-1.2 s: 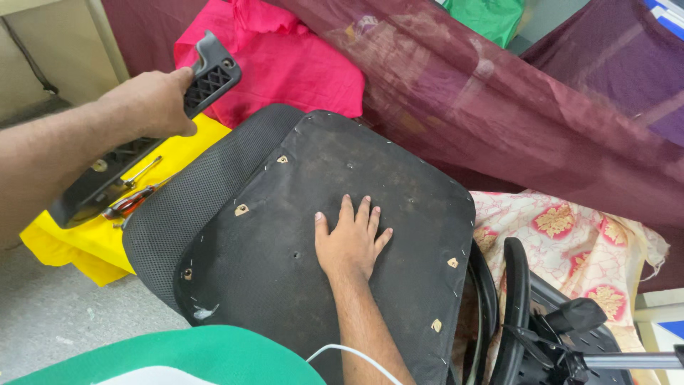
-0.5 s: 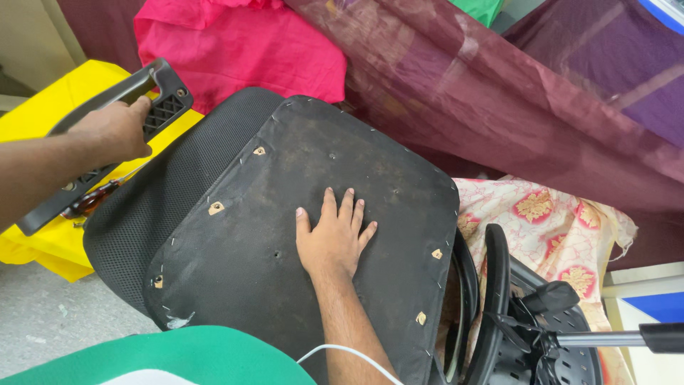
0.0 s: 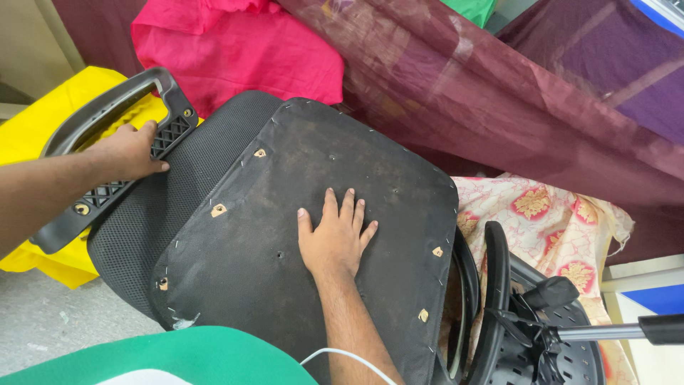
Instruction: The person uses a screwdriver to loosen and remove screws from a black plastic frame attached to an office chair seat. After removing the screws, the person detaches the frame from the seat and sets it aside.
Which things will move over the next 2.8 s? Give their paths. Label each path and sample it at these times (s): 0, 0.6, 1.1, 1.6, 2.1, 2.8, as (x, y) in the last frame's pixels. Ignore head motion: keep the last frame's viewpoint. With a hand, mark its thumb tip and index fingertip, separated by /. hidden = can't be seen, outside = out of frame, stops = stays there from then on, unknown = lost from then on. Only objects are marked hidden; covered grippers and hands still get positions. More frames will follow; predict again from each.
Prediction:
black plastic armrest frame: (115, 171) (125, 148) (124, 162) stops
left hand: (165, 167)/(152, 132) (198, 147)/(176, 119) (303, 216)/(293, 168) (300, 216)/(291, 170) (299, 216)/(289, 169) (297, 201)/(277, 190)
right hand: (305, 213)/(335, 191) (340, 227)/(368, 206) (339, 228)/(369, 203) (337, 229)/(368, 207) (337, 227)/(367, 204) (342, 218)/(366, 204)

